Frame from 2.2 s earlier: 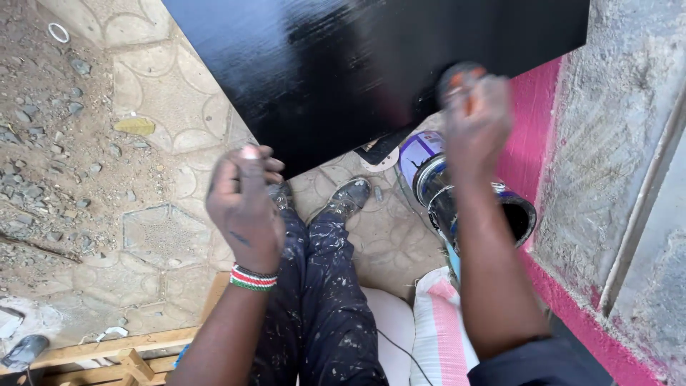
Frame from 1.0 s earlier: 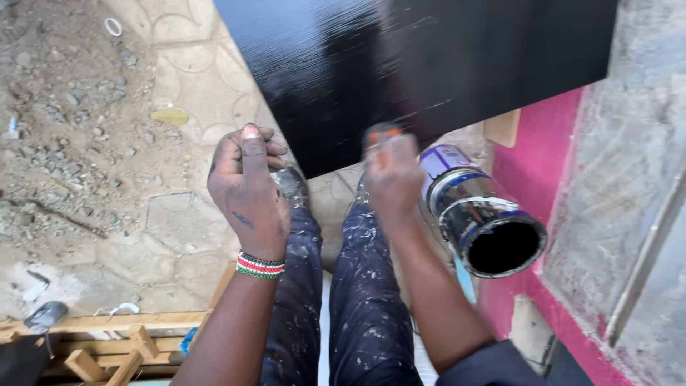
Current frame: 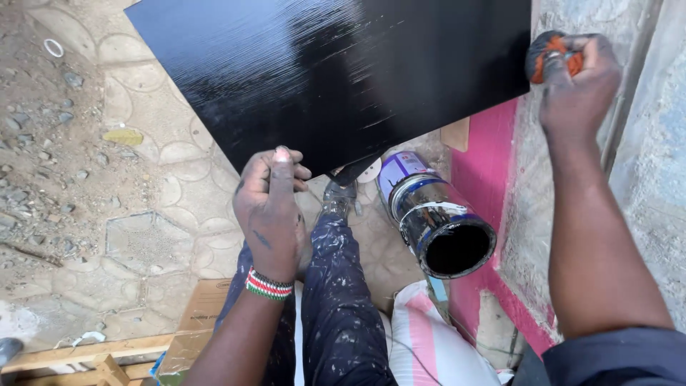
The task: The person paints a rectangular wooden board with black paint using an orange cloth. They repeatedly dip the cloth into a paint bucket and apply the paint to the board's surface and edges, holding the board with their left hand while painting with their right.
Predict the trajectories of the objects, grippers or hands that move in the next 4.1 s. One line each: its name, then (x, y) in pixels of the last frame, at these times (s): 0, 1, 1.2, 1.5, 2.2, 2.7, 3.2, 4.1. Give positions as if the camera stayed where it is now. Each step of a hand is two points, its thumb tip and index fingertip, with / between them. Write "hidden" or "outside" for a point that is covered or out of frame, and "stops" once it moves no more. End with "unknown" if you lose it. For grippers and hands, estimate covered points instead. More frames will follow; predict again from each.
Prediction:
paint-soaked orange cloth: (551, 58) (398, 234) (458, 256) (431, 232) (433, 237) (431, 250) (431, 252) (439, 233)
left hand: (279, 149)/(299, 160) (315, 214)/(330, 216) (384, 243)/(392, 234) (429, 254)/(429, 244) (411, 250)/(414, 236) (413, 260)/(416, 230) (407, 261)/(412, 228) (396, 251)/(402, 227)
right hand: (554, 52)/(555, 49) (397, 237)/(404, 223) (466, 257)/(470, 250) (431, 231)/(440, 223) (439, 229)/(434, 223) (435, 241)/(433, 234) (440, 254)/(442, 244) (438, 235)/(442, 225)

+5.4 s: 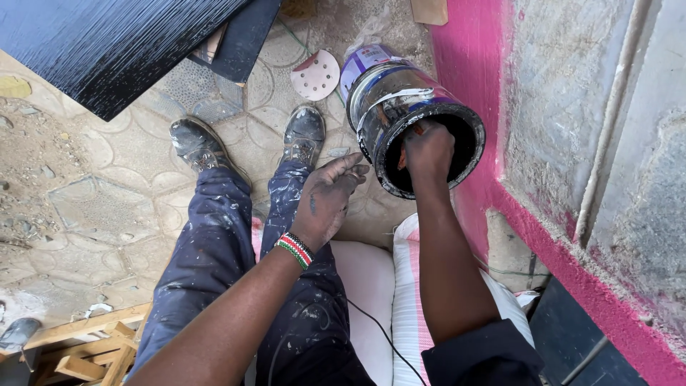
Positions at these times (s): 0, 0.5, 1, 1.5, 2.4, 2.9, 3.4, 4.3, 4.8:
paint-soaked orange cloth: (407, 150) (419, 152) (411, 169) (415, 163) (419, 171) (403, 184) (412, 192) outside outside
left hand: (357, 175)/(364, 155) (362, 176)/(369, 156) (364, 170)/(371, 150) (362, 166)/(369, 147) (365, 164)/(373, 146) (360, 171)/(367, 151) (349, 175)/(363, 155) outside outside
right hand: (415, 132)/(413, 125) (422, 137)/(416, 131) (416, 165)/(412, 154) (423, 150)/(413, 145) (427, 158)/(427, 163) (412, 185)/(418, 178) (423, 188)/(422, 176) outside (173, 19)/(170, 15)

